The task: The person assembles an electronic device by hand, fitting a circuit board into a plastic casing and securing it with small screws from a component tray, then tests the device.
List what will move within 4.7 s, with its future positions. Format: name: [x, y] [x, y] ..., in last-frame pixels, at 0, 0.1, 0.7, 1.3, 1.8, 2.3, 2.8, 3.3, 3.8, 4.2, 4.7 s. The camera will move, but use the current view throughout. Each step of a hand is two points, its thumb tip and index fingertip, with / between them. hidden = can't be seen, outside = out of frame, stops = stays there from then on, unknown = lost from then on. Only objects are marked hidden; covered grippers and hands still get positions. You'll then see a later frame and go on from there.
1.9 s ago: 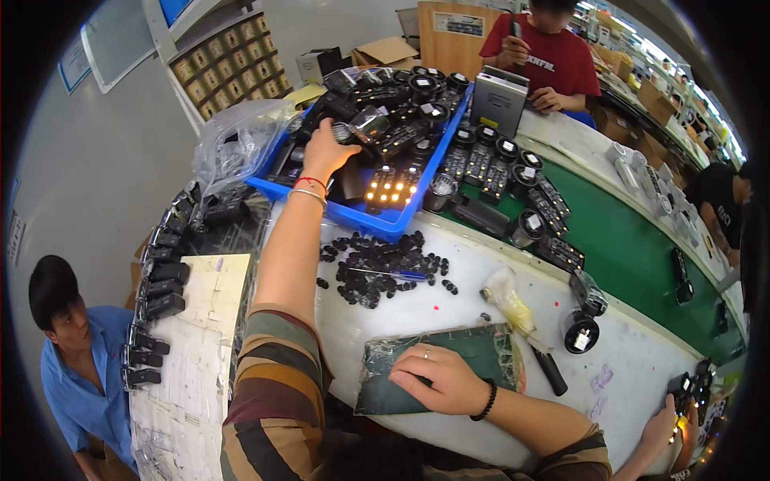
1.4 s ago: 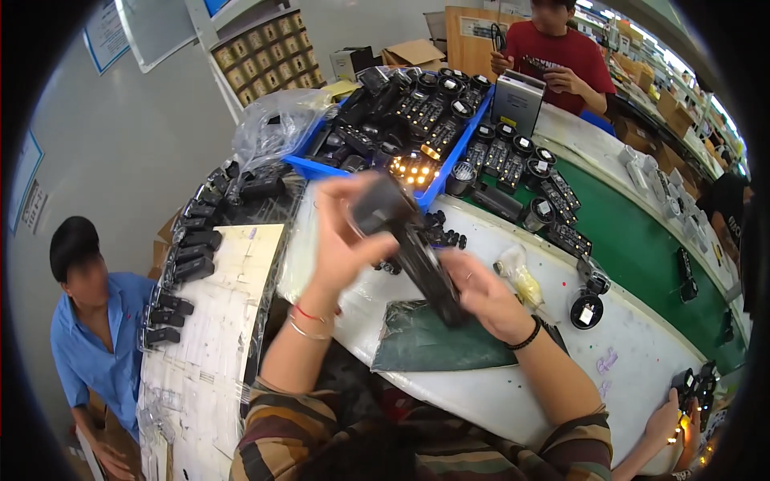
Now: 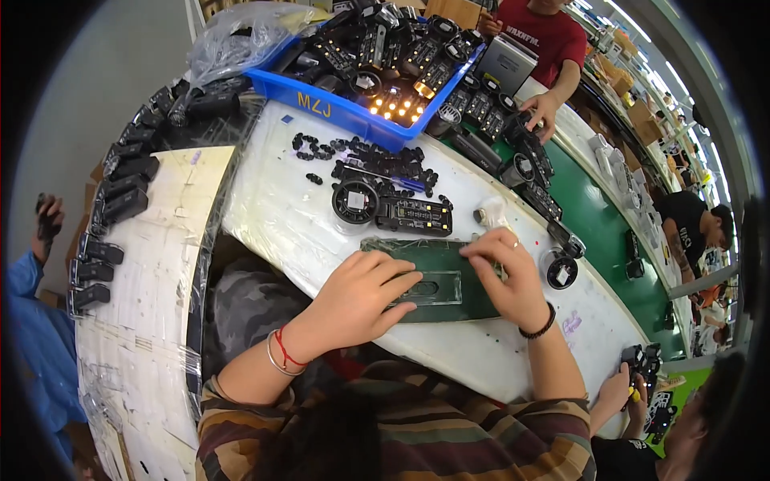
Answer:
black handheld device with round head: [392, 210] [392, 210] [392, 210] [393, 212] [452, 246] [409, 278] [401, 281] [410, 286] stops
clear plastic cover: [426, 287] [425, 289] [423, 287] [419, 287] [438, 312] hidden hidden hidden hidden hidden hidden
hammer with wrapped head: [496, 221] [496, 221] [496, 221] [496, 221] [496, 221] [496, 221] [496, 221] [514, 256] [501, 334] [518, 340] [506, 366]
left hand: [408, 308]/[418, 277] [410, 306]/[420, 275] [408, 308]/[420, 268] [375, 219]/[355, 174] [417, 276]/[459, 243] [395, 256]/[395, 250] [373, 259]/[382, 253] [369, 271]/[378, 259] [378, 263]/[383, 253] [382, 271]/[381, 259] [375, 266]/[377, 252]
right hand: [476, 261]/[465, 249] [479, 272]/[468, 258] [430, 291]/[436, 279] [440, 295]/[442, 268] [494, 260]/[458, 241] [417, 306]/[414, 257] [406, 310]/[401, 259] [513, 277]/[524, 247] [511, 364]/[508, 346] [507, 359]/[500, 332] [502, 370]/[493, 348]

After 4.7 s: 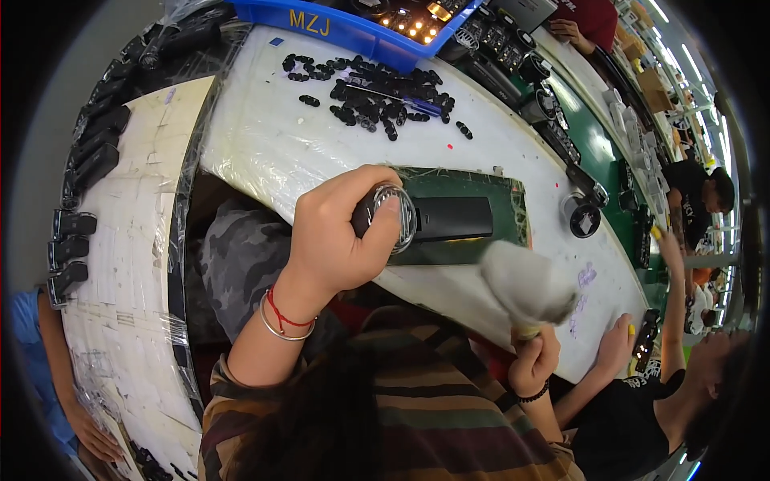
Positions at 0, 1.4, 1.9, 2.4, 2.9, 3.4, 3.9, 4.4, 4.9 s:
black handheld device with round head: [427, 219] [414, 221] [409, 168] [414, 165] [411, 168] [409, 172] [407, 168] [365, 137] [178, 59]
clear plastic cover: hidden hidden [423, 218] [429, 205] [426, 206] [424, 208] [420, 206] [378, 176] hidden
hammer with wrapped head: [528, 319] [512, 175] [507, 169] stops
left hand: [390, 198]/[391, 182] [364, 200]/[375, 182] [412, 226]/[403, 153] [423, 228]/[397, 142] [423, 234]/[398, 144] [422, 231]/[398, 149] [426, 240]/[401, 150] [380, 187]/[343, 123] [193, 63]/[158, 70]
right hand: [523, 323]/[513, 298] [495, 219]/[510, 183] [430, 191]/[401, 161] [425, 212]/[431, 137] [424, 213]/[430, 137] [420, 208]/[423, 141] [415, 208]/[420, 141] [426, 218]/[427, 144] [422, 192]/[405, 175]

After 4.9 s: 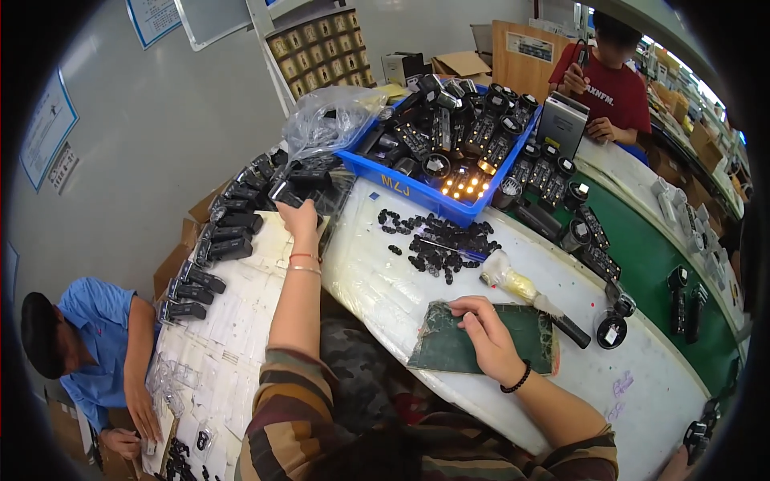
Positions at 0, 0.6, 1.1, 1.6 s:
clear plastic cover: hidden hidden [272, 380] [462, 338]
left hand: [312, 196]/[285, 192] [297, 378]/[283, 342] [257, 367]/[246, 349] [452, 349]/[455, 327]
right hand: [461, 318]/[451, 306] [469, 316]/[455, 321] [482, 302]/[476, 301] [451, 280]/[461, 275]

